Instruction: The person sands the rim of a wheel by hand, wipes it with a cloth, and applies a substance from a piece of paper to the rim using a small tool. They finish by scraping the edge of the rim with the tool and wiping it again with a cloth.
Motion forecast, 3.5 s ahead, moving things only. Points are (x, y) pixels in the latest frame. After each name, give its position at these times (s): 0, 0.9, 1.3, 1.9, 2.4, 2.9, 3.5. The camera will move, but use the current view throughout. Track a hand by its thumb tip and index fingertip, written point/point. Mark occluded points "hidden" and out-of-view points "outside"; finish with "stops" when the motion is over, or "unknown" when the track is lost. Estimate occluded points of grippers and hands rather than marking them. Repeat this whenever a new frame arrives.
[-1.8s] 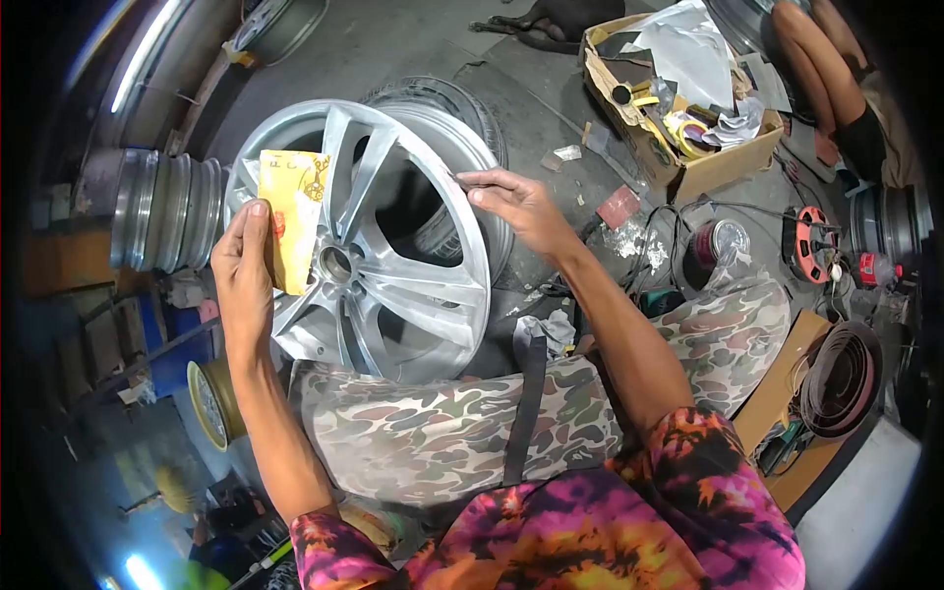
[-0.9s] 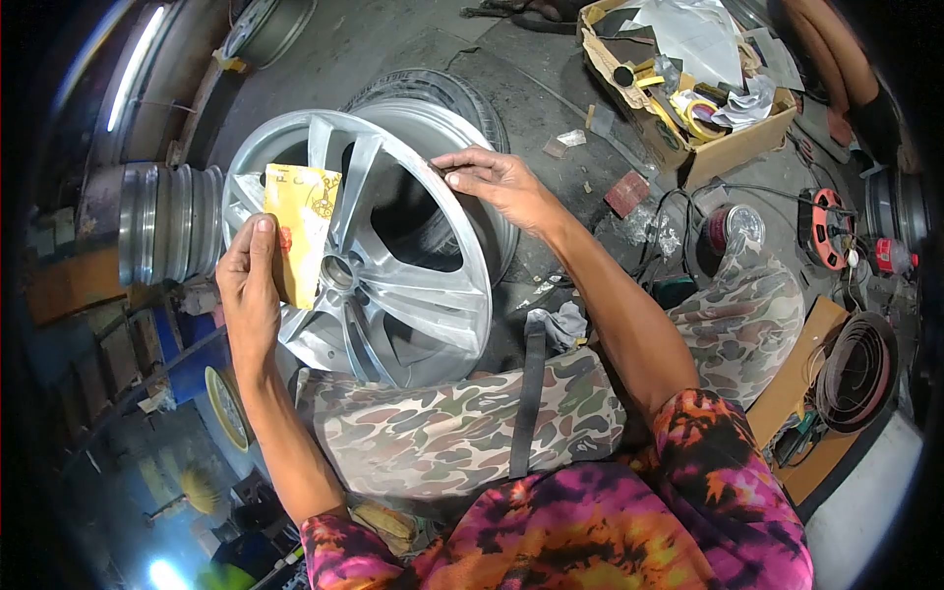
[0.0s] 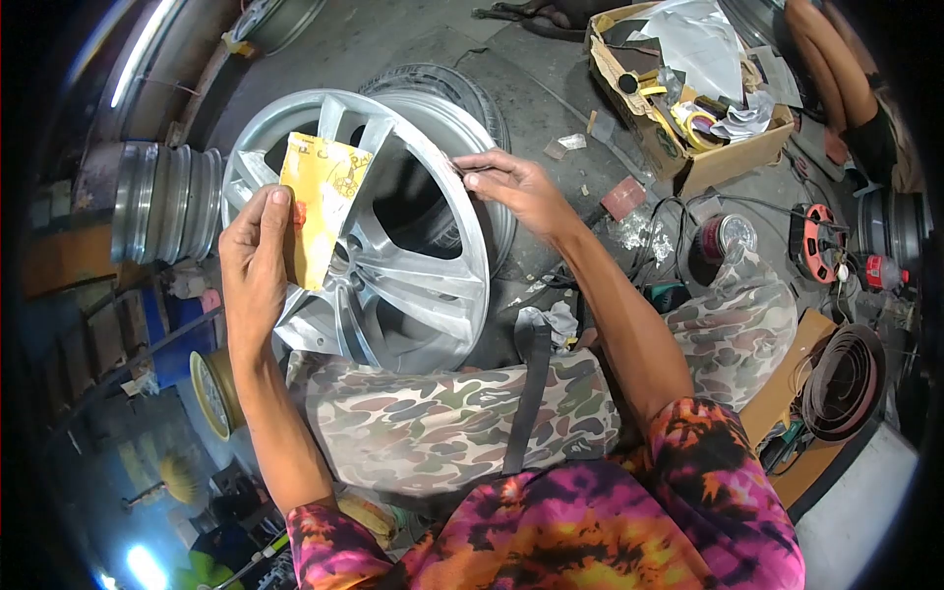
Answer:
yellow paper card with putty: (319, 206) (319, 213) (309, 215) (290, 211) (290, 210) (288, 212) (274, 208)
small yellow-handled putty knife: (457, 170) (458, 166) (477, 161) (447, 164) (452, 168) (465, 194) (485, 218)
left hand: (281, 191)/(305, 197) (283, 196)/(303, 214) (287, 200)/(302, 219) (269, 199)/(288, 207) (268, 199)/(287, 206) (264, 203)/(283, 203) (242, 197)/(265, 209)
right hand: (469, 182)/(457, 170) (461, 171)/(448, 160) (485, 155)/(472, 155) (460, 155)/(448, 164) (464, 155)/(455, 172) (471, 183)/(464, 204) (490, 208)/(479, 220)

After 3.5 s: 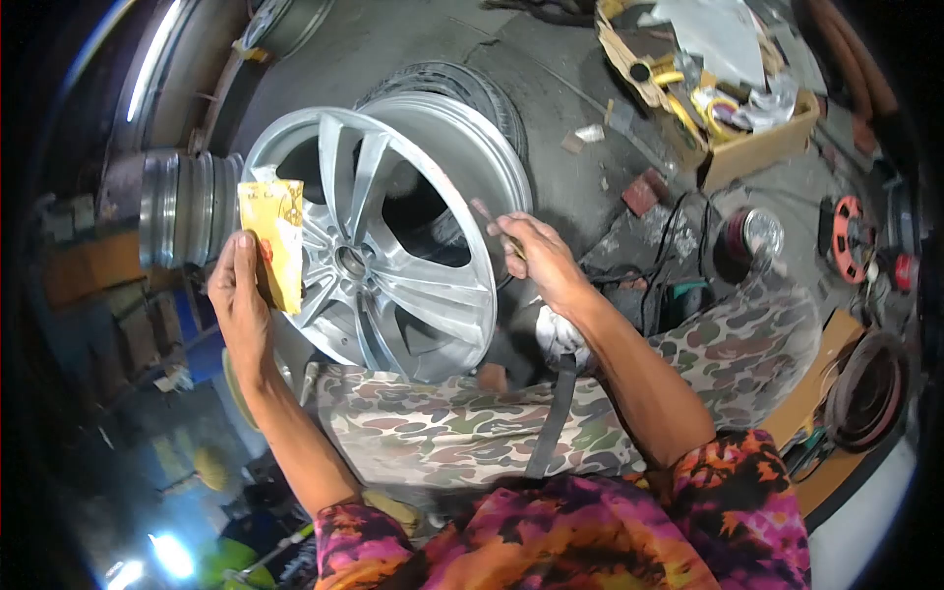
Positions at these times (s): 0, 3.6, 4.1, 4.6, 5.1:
yellow paper card with putty: (274, 242) hidden hidden hidden (274, 276)
small yellow-handled putty knife: (499, 230) (475, 171) (480, 181) (466, 161) (496, 127)
right hand: (503, 220)/(492, 232) (520, 162)/(463, 160) (509, 176)/(474, 166) (514, 153)/(457, 153) (503, 143)/(492, 118)

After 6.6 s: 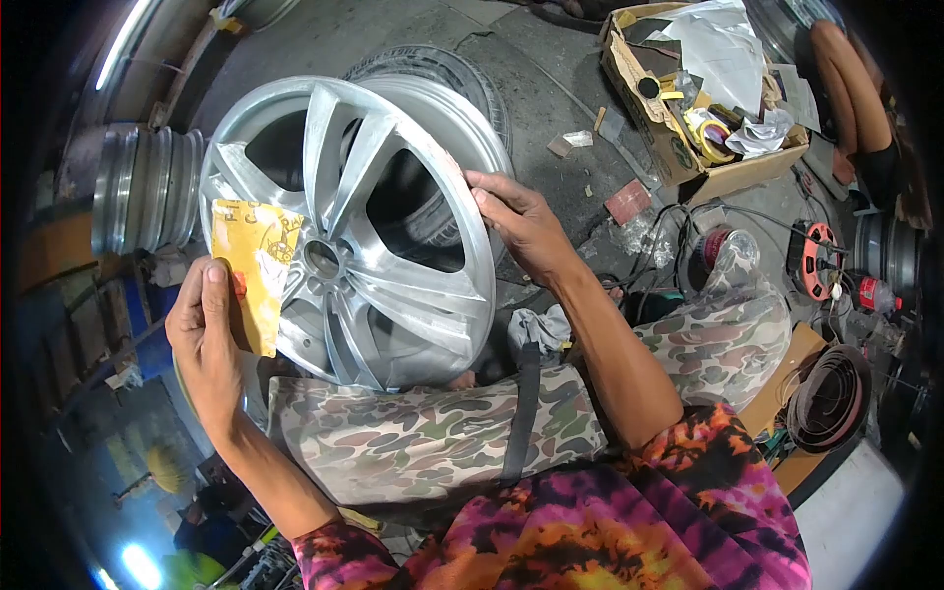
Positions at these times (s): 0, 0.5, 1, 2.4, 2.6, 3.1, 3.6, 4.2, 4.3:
yellow paper card with putty: (255, 271) (259, 271) (260, 274) (277, 266) (277, 264) (225, 283) (312, 358) (374, 446) (482, 444)
small yellow-handled putty knife: (469, 181) (484, 213) (475, 192) (481, 213) (482, 219) (539, 199) (575, 210) (529, 390) (690, 397)
left hand: (215, 267)/(236, 278) (217, 266)/(238, 278) (221, 270)/(240, 283) (232, 259)/(253, 270) (230, 256)/(252, 270) (184, 290)/(209, 295) (290, 365)/(298, 359) (328, 438)/(361, 422) (431, 441)/(454, 421)
right hand: (475, 195)/(457, 181) (485, 224)/(471, 207) (479, 202)/(462, 187) (484, 224)/(471, 203) (485, 230)/(475, 211) (548, 195)/(534, 183) (554, 205)/(547, 201) (446, 391)/(441, 375) (576, 419)/(561, 394)

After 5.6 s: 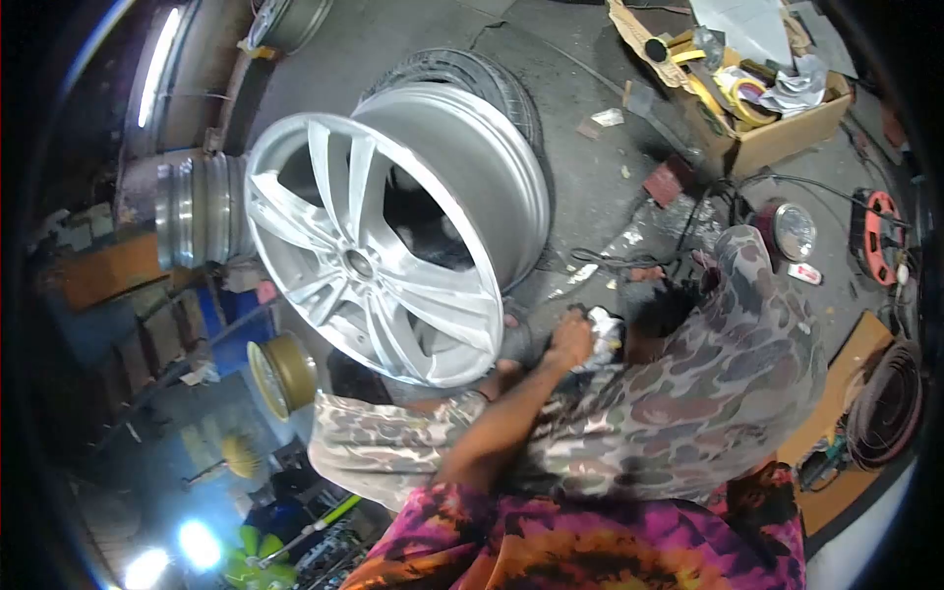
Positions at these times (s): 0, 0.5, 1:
crumpled white-grey cloth: (599, 339) (616, 283) (607, 316)
left hand: (592, 336)/(584, 328) (592, 270)/(595, 293) (630, 311)/(617, 310)
right hand: (691, 357)/(696, 357) (637, 281)/(637, 268) (638, 299)/(631, 287)

